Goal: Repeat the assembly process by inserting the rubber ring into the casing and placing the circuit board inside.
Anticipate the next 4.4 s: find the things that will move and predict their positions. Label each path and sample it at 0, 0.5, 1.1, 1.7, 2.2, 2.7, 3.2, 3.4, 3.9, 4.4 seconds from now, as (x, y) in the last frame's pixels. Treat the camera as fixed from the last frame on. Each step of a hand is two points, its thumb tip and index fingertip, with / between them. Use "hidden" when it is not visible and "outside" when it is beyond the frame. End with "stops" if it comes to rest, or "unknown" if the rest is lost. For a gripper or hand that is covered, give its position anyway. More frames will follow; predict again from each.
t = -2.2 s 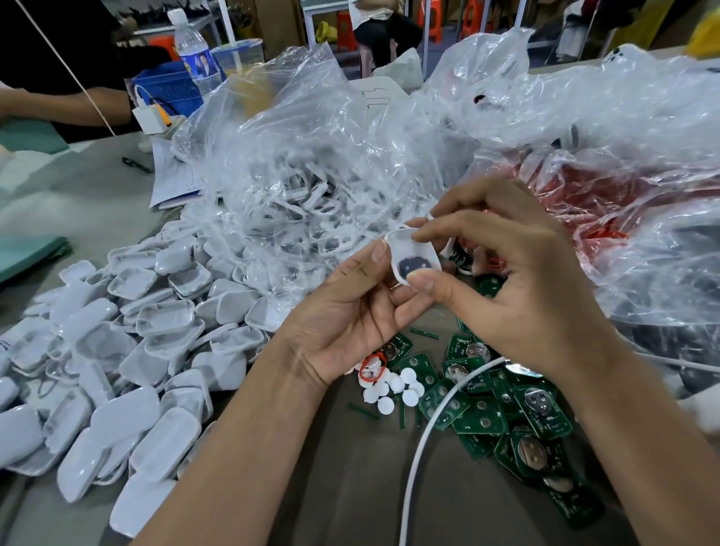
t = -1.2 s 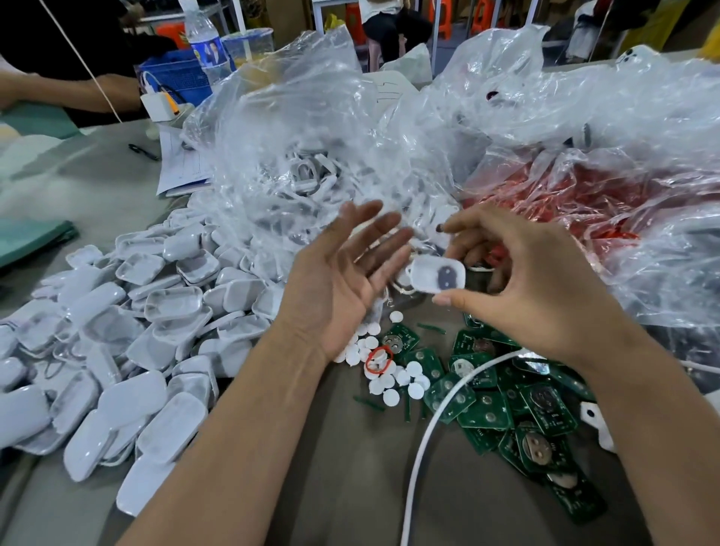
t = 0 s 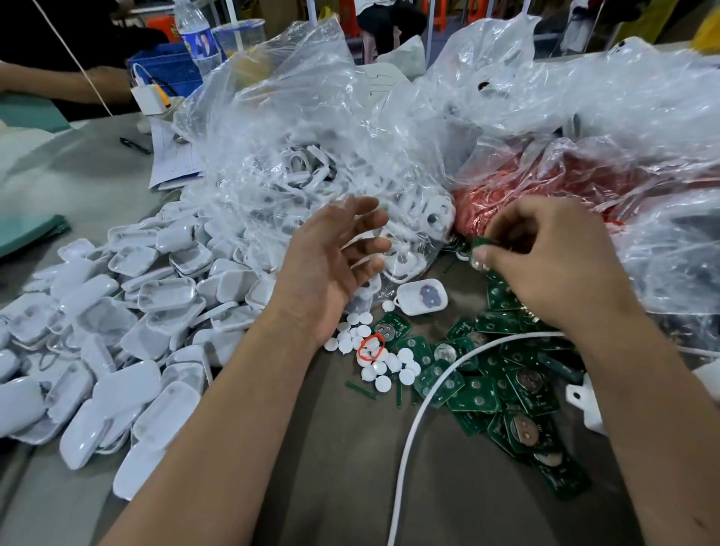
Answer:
green circuit board: (486, 250) (437, 236) (422, 238) (424, 251) (429, 252) (433, 249) (436, 276) (433, 283) (424, 290) (424, 290)
left hand: (354, 201)/(376, 209) (415, 254)/(412, 241) (400, 251)/(411, 231) (397, 256)/(410, 246) (400, 254)/(414, 246) (402, 256)/(415, 247) (419, 308)/(407, 276) (422, 316)/(404, 278) (420, 313)/(400, 279) (418, 312)/(401, 283)
right hand: (468, 256)/(482, 245) (441, 231)/(446, 230) (423, 255)/(424, 216) (420, 261)/(420, 238) (412, 271)/(419, 245) (416, 259)/(421, 245) (416, 285)/(424, 273) (411, 294)/(418, 281) (409, 297)/(415, 281) (408, 300)/(413, 289)

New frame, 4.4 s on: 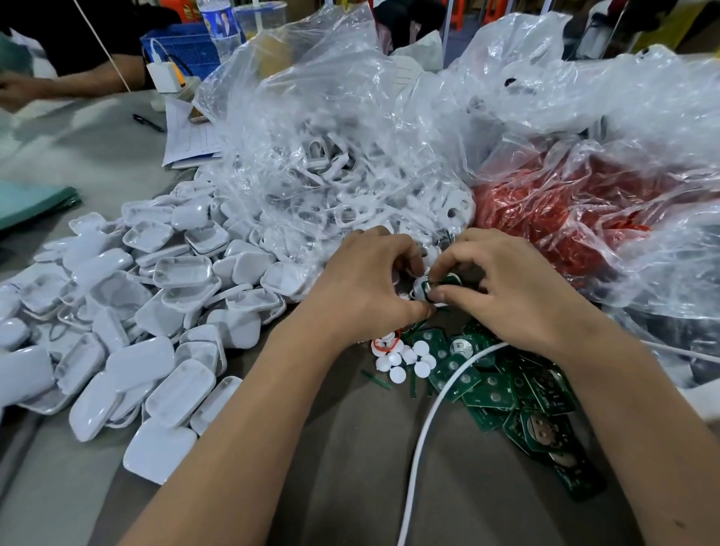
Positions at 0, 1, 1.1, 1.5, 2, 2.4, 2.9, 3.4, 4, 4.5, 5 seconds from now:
white plastic casing with loop: (432, 290) (462, 203) (454, 208) (426, 227) (441, 242) (447, 245) (449, 247) (445, 244) (443, 230) (447, 235) (442, 227)
green circuit board: (443, 285) (465, 203) (455, 208) (426, 229) (441, 245) (448, 246) (450, 248) (446, 245) (444, 232) (447, 238) (442, 228)
left hand: (436, 306)/(420, 276) (409, 206)/(425, 193) (426, 208)/(448, 200) (406, 205)/(439, 218) (426, 217)/(451, 230) (433, 224)/(458, 237) (437, 225)/(461, 239) (433, 223)/(462, 240) (425, 205)/(467, 213) (428, 211)/(471, 219) (420, 206)/(466, 218)
right hand: (426, 294)/(431, 283) (458, 216)/(489, 171) (450, 213)/(485, 173) (448, 221)/(464, 195) (443, 239)/(450, 226) (450, 243)/(453, 229) (452, 245)/(456, 233) (446, 242)/(458, 225) (454, 227)/(466, 207) (451, 237)/(464, 202) (478, 194)/(467, 199)

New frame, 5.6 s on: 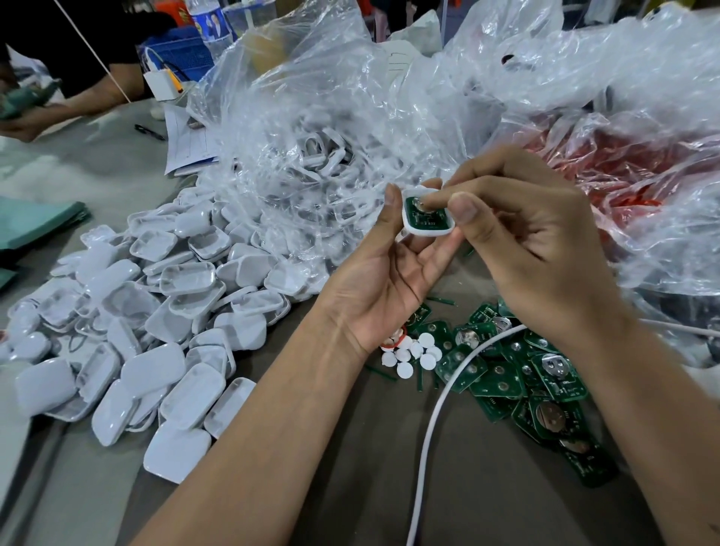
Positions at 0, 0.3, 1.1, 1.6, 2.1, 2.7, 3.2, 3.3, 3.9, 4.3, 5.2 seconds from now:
white plastic casing with loop: (428, 213) (377, 178) (194, 138) (320, 157) (413, 199) (434, 206) (438, 211) (439, 213) (445, 218) (445, 223) (454, 226)
green circuit board: (428, 214) (377, 176) (343, 161) (320, 151) (412, 196) (435, 205) hidden hidden hidden hidden hidden
white plastic cover: (228, 406) (230, 407) (233, 409) (427, 223) (482, 192) (465, 182) (447, 201) (447, 202) (450, 212) (448, 219) (458, 220)
left hand: (401, 190)/(448, 201) (351, 162)/(399, 162) (156, 135)/(196, 125) (296, 149)/(324, 145) (394, 191)/(419, 190) (438, 237)/(431, 191) (446, 244)/(435, 200) (447, 243)/(436, 198) (453, 251)/(439, 206) (455, 255)/(445, 214) (457, 249)/(444, 208)
right hand: (452, 198)/(433, 202) (481, 180)/(451, 171) (213, 437)/(236, 371) (432, 226)/(451, 223) (495, 205)/(479, 183) (489, 187)/(481, 165) (469, 200)/(458, 176) (469, 200)/(458, 179) (455, 205)/(459, 196) (452, 207)/(457, 205) (448, 216)/(469, 201)

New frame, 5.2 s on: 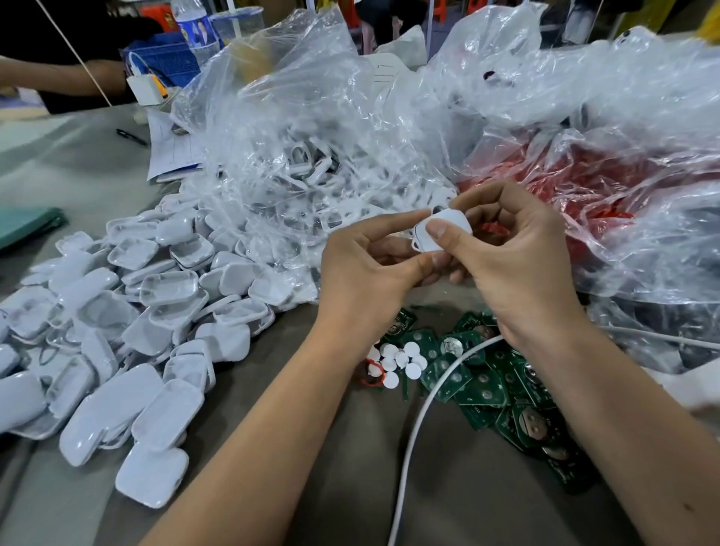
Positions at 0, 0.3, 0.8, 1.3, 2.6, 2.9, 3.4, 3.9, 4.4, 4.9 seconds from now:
white plastic casing with loop: (438, 235) (429, 234) (427, 237) (424, 236) (422, 247) (422, 248) (427, 228) stops
green circuit board: hidden hidden hidden hidden (423, 250) (424, 248) (430, 227) stops
white plastic cover: (442, 230) (432, 230) (430, 232) (426, 233) (423, 229) (424, 218) (487, 177) (489, 175) (479, 243) (489, 228)
left hand: (441, 258)/(428, 218) (432, 253)/(422, 217) (423, 259)/(422, 222) (425, 255)/(416, 214) (424, 277)/(425, 240) (415, 272)/(410, 234) (423, 261)/(417, 208) (426, 264)/(426, 205) stops
right hand: (432, 226)/(452, 211) (430, 232)/(445, 213) (433, 230)/(441, 211) (434, 230)/(440, 213) (431, 233)/(427, 220) (438, 219)/(437, 204) (505, 180)/(504, 159) (498, 187)/(501, 163) (463, 205)/(453, 236) (440, 228)/(447, 233)

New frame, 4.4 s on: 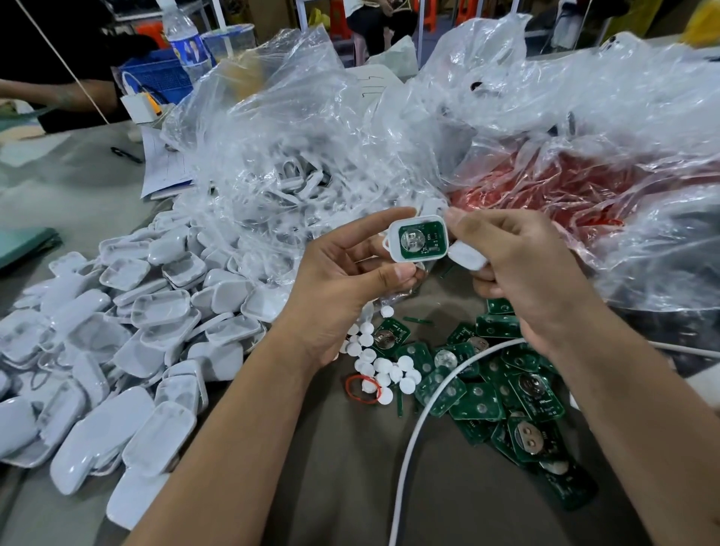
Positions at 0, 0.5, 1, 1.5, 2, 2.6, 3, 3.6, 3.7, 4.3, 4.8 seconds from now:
white plastic casing with loop: (417, 240) (421, 242) (415, 242) (411, 252) (408, 255) (410, 264) (410, 266) (415, 261) (414, 257) (408, 259) (409, 265)
green circuit board: (421, 239) (422, 242) (418, 242) (416, 253) (411, 255) (412, 264) (414, 266) (417, 259) (417, 256) (412, 258) (413, 263)
white plastic cover: (469, 254) (478, 240) (488, 225) (463, 245) (461, 248) (461, 256) (460, 257) (491, 227) (491, 229) (456, 253) (457, 258)
left hand: (415, 274)/(411, 216) (415, 276)/(415, 218) (411, 274)/(409, 224) (415, 279)/(411, 235) (414, 285)/(408, 239) (419, 292)/(411, 248) (421, 292)/(410, 253) (419, 291)/(407, 249) (416, 287)/(406, 247) (416, 290)/(408, 248) (415, 294)/(410, 250)
right hand: (452, 217)/(443, 248) (429, 241)/(437, 245) (435, 224)/(447, 215) (414, 251)/(419, 240) (409, 258)/(419, 246) (409, 267)/(416, 257) (410, 267)/(419, 257) (484, 186)/(472, 205) (480, 191)/(474, 206) (410, 267)/(413, 246) (410, 271)/(415, 255)

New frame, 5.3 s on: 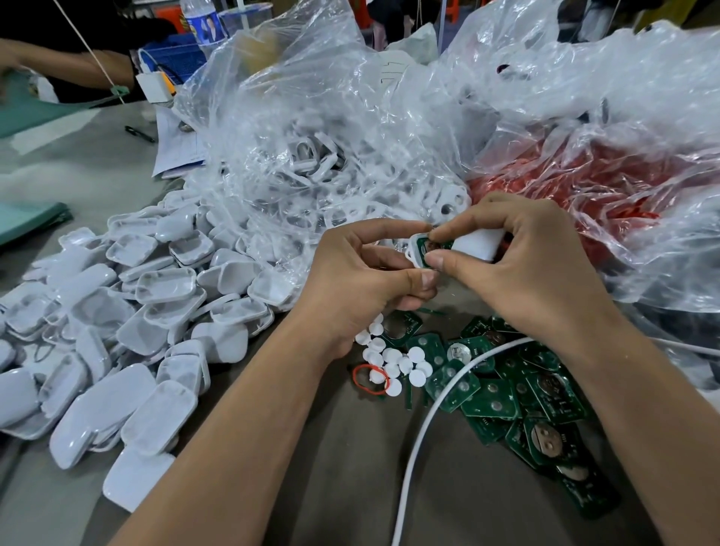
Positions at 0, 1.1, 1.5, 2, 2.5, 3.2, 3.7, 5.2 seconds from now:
white plastic casing with loop: (425, 251) (430, 241) (432, 235) (432, 225) (431, 234) (437, 233) (437, 234) (430, 232)
green circuit board: (431, 249) (432, 240) (436, 234) (434, 224) (428, 238) hidden hidden hidden
white plastic cover: (478, 244) (504, 211) (497, 202) (509, 198) (445, 220) (441, 227) (439, 228) (431, 226)
left hand: (433, 280)/(428, 236) (435, 272)/(426, 226) (436, 262)/(427, 218) (438, 258)/(428, 203) (432, 260)/(427, 210) (435, 263)/(431, 215) (437, 262)/(431, 213) (418, 238)/(418, 222)
right hand: (427, 258)/(433, 239) (496, 201)/(479, 185) (494, 188)/(506, 173) (515, 173)/(521, 173) (453, 217)/(462, 198) (430, 230)/(454, 209) (429, 230)/(452, 209) (436, 226)/(443, 216)

